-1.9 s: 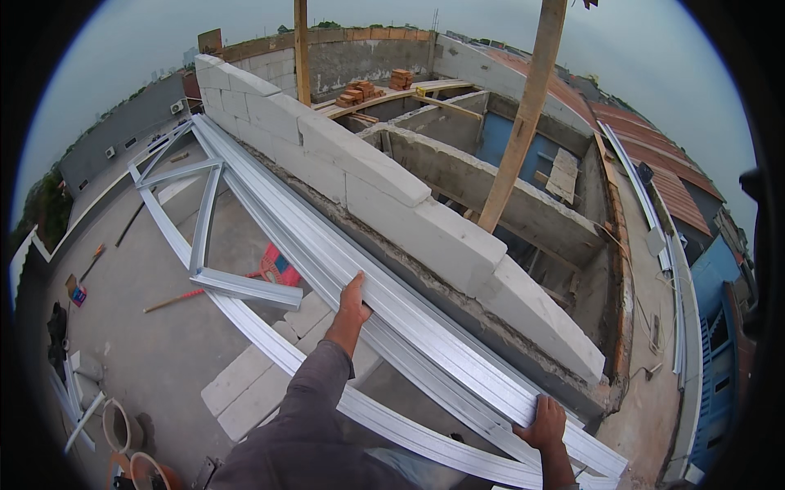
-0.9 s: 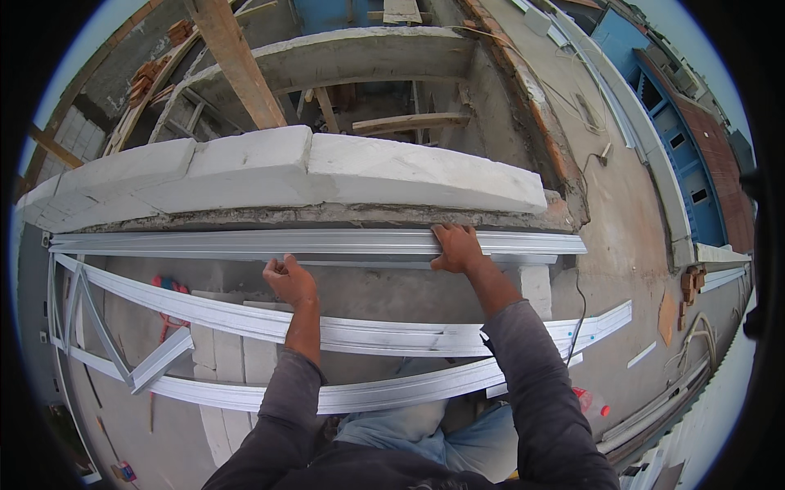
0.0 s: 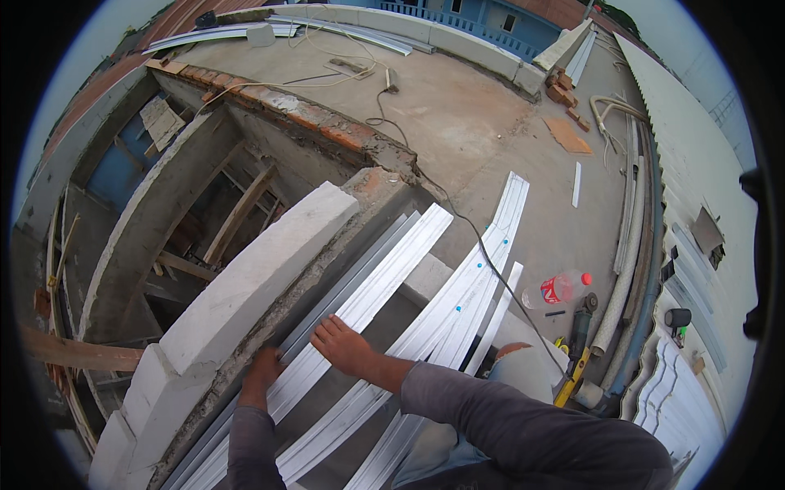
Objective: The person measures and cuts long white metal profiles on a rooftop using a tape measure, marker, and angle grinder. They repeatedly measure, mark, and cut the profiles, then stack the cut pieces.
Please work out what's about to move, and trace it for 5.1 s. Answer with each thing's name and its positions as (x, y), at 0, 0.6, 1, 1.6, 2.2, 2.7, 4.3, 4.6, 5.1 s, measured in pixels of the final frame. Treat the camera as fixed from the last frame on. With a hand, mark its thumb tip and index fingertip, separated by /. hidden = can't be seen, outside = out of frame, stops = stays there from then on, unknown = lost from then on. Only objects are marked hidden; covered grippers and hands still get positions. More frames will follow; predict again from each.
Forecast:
long white metal profile: (280, 359) (294, 395) outside (413, 487) hidden hidden hidden hidden hidden
left hand: (285, 367)/(280, 361) (267, 404)/(247, 400) (303, 483)/(263, 489) outside outside outside outside/(472, 489) outside outside
right hand: (326, 349)/(315, 334) (328, 324)/(329, 315) (407, 353)/(397, 346) (462, 367)/(450, 353) (614, 345)/(679, 291) (584, 357)/(557, 344) unknown

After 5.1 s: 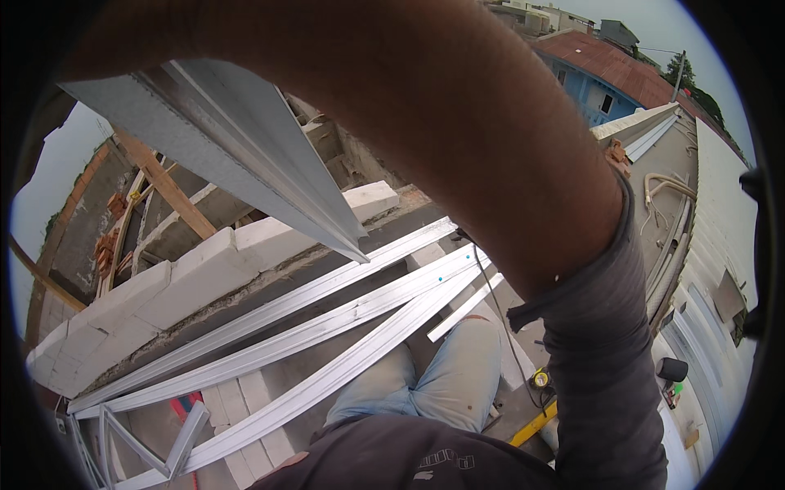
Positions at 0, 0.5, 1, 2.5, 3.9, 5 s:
long white metal profile: (208, 129) (196, 245) (70, 104) (200, 366) (207, 408) (206, 398)
left hand: (265, 286)/(275, 226) (162, 92)/(187, 44) unknown
right hand: (120, 82)/outside (45, 185)/(138, 43) unknown

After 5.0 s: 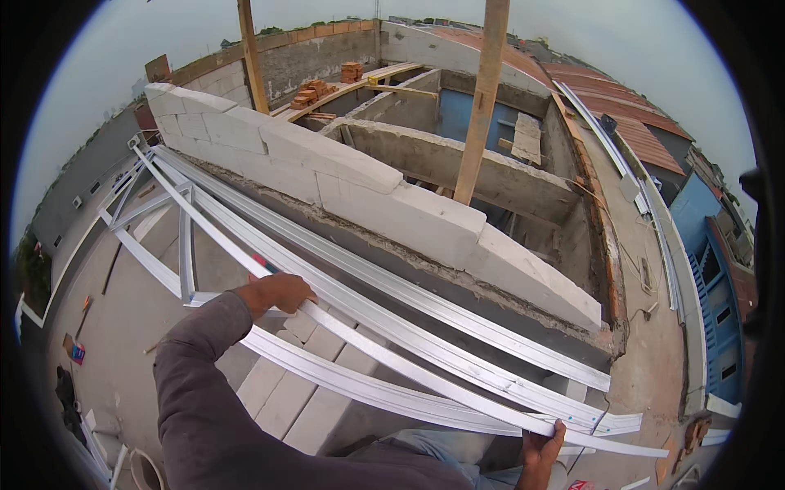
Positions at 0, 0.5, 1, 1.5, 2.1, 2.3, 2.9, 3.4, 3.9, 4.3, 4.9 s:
long white metal profile: (331, 325) (402, 359) (463, 376) (411, 345) (423, 355) (420, 339) (434, 349) (381, 337) stops
yellow tape measure: hidden outside outside outside outside outside outside (520, 431) (439, 364) (411, 349) (398, 345)
black marker: hidden outside outside outside outside outside outside (516, 431) (602, 416) (598, 401) (518, 370)
left hand: (292, 308)/(310, 306) (313, 309)/(324, 289) (485, 381)/(493, 378) (438, 357)/(448, 353) (454, 403)/(474, 373) (462, 387)/(480, 364) (481, 382)/(487, 358) (508, 449)/(509, 416) (412, 361)/(404, 346) (386, 346)/(368, 333) (392, 347)/(375, 335)
right hand: (560, 422)/(551, 413) (448, 370)/(447, 386) (431, 410)/(429, 405) outside outside outside outside (500, 424)/(503, 423) (589, 407)/(588, 417) (597, 394)/(594, 404) (503, 374)/(503, 373)

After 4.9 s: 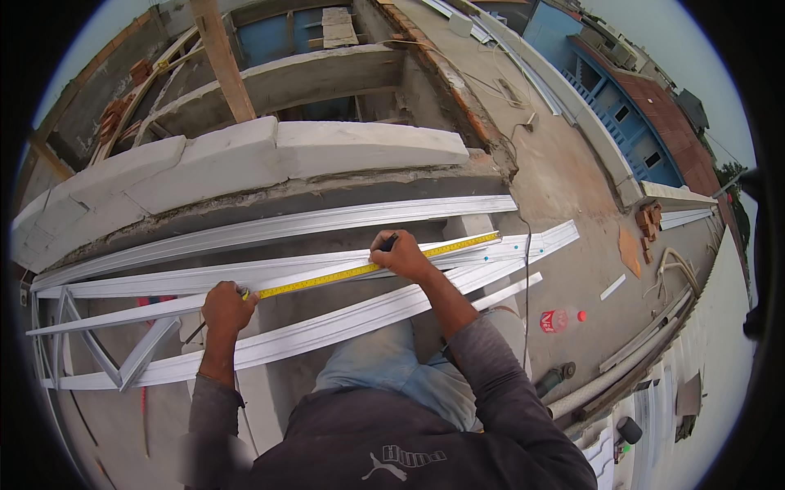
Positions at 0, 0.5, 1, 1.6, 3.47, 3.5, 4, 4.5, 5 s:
long white metal profile: (239, 294) (239, 294) (239, 294) (239, 294) (239, 294) (239, 294) (250, 279) (262, 285) (262, 285)
yellow tape measure: (243, 296) (244, 295) (245, 295) (246, 298) (528, 401) (518, 407) (476, 423) (476, 423) hidden
teal angle grinder: (552, 380) (552, 380) (552, 380) (552, 380) (552, 380) (552, 380) (552, 380) (545, 382) (620, 365)
left hand: (256, 297)/(236, 296) (259, 297)/(239, 294) (258, 297)/(239, 296) (256, 298)/(239, 296) (391, 319)/(392, 283) (372, 301)/(371, 263) (278, 296)/(274, 266) (374, 303)/(368, 280) (557, 408)/(567, 375)
right hand: (374, 256)/(375, 255) (370, 255)/(376, 256) (372, 253)/(378, 253) (368, 253)/(375, 252) (499, 398)/(511, 396) (496, 405)/(510, 408) (534, 398)/(542, 406) (555, 369)/(549, 371) (630, 366)/(632, 338)

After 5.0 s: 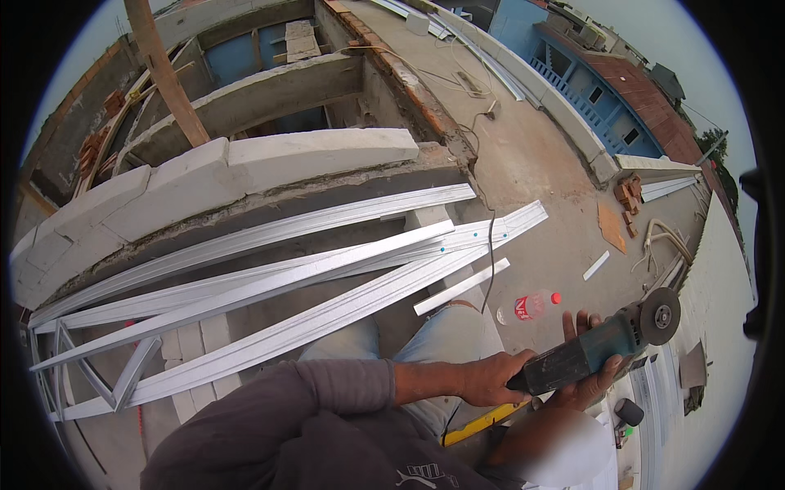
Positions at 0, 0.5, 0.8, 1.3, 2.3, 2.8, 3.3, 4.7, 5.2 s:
long white metal profile: (233, 300) (233, 300) (238, 294) (267, 297) (272, 300) (271, 301) (271, 299) (272, 298) (286, 281)
teal angle grinder: (595, 347) (471, 316) (483, 309) (418, 279) (420, 287) (420, 286) (419, 283) (416, 272) (441, 315)
left hand: (525, 401)/(536, 363) (394, 368)/(394, 323) (257, 301)/(253, 280) (313, 277)/(313, 271) (313, 277)/(312, 273) (313, 277)/(312, 273) (314, 274)/(312, 272) (316, 274)/(314, 272) (313, 302)/(317, 268)
right hand: (606, 348)/(607, 315) (485, 305)/(485, 291) (483, 302)/(486, 285) (411, 290)/(420, 268) (411, 299)/(421, 288) (412, 298)/(420, 287) (412, 296)/(421, 286) (412, 287)/(418, 277) (446, 305)/(441, 303)

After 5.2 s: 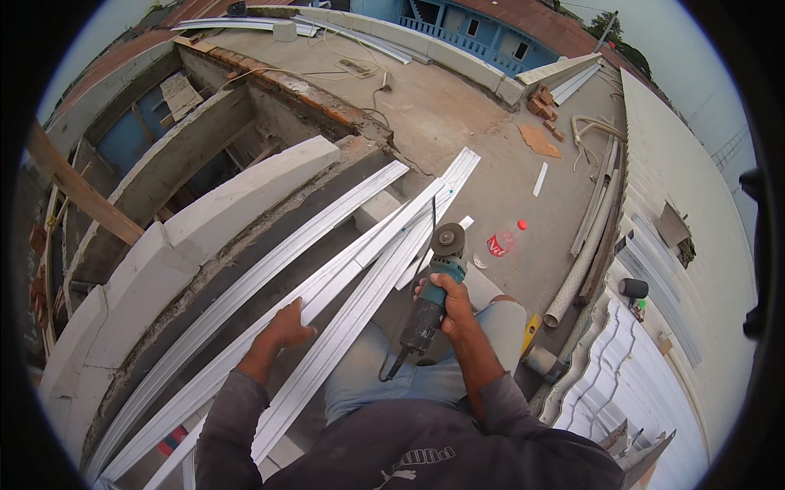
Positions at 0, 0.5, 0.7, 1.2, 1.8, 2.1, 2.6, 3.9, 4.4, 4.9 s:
long white metal profile: (276, 328) (296, 312) (307, 311) (303, 301) (312, 305) (307, 312) (300, 310) (312, 312) stops
teal angle grinder: (435, 288) (434, 304) (431, 303) (656, 196) (632, 75) (509, 192) (431, 272) (384, 309) (386, 311) (386, 318)
left hand: (313, 334)/(299, 301) (326, 324)/(296, 298) (335, 318)/(307, 296) (318, 322)/(291, 293) (344, 327)/(321, 303) (343, 318)/(321, 295) (335, 316)/(319, 278) (328, 341)/(323, 295) stops
right hand: (433, 277)/(428, 277) (433, 290)/(429, 292) (431, 288)/(428, 291) (660, 177)/(661, 182) (669, 57)/(653, 54) (539, 157)/(525, 159) (427, 260)/(426, 263) (372, 301)/(378, 309) (373, 305)/(378, 312) (375, 314)/(383, 323)

